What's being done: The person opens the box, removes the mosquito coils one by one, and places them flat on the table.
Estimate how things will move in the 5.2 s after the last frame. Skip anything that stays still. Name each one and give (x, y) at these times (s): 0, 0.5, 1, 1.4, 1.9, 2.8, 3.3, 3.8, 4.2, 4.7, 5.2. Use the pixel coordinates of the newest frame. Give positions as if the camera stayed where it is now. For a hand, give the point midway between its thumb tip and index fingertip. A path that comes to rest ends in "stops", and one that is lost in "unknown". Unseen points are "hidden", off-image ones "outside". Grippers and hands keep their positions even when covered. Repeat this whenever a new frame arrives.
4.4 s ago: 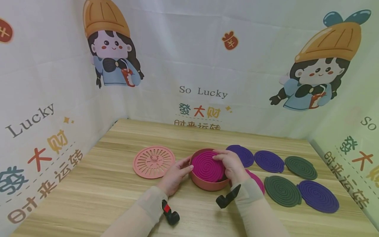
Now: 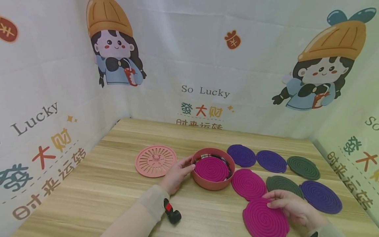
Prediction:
magenta mosquito coil: (265, 219) (268, 221) (252, 225) stops
right hand: (255, 196) (257, 197) (258, 196) (257, 192) (240, 166) (212, 149) (208, 153) (207, 153) (207, 153) stops

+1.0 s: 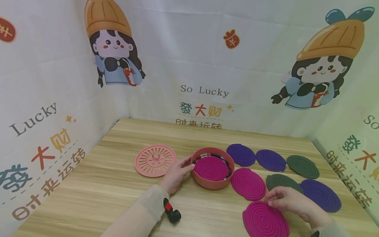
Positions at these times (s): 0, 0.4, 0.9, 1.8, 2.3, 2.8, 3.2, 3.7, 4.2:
right hand: (257, 195) (257, 191) (239, 166) (211, 149) (208, 152) (206, 152) (207, 153) stops

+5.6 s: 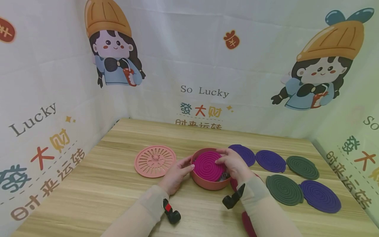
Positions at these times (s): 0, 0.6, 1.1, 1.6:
magenta mosquito coil: (210, 166) (211, 164) (219, 158) (238, 161)
right hand: (210, 154) (212, 152) (222, 148) (237, 151)

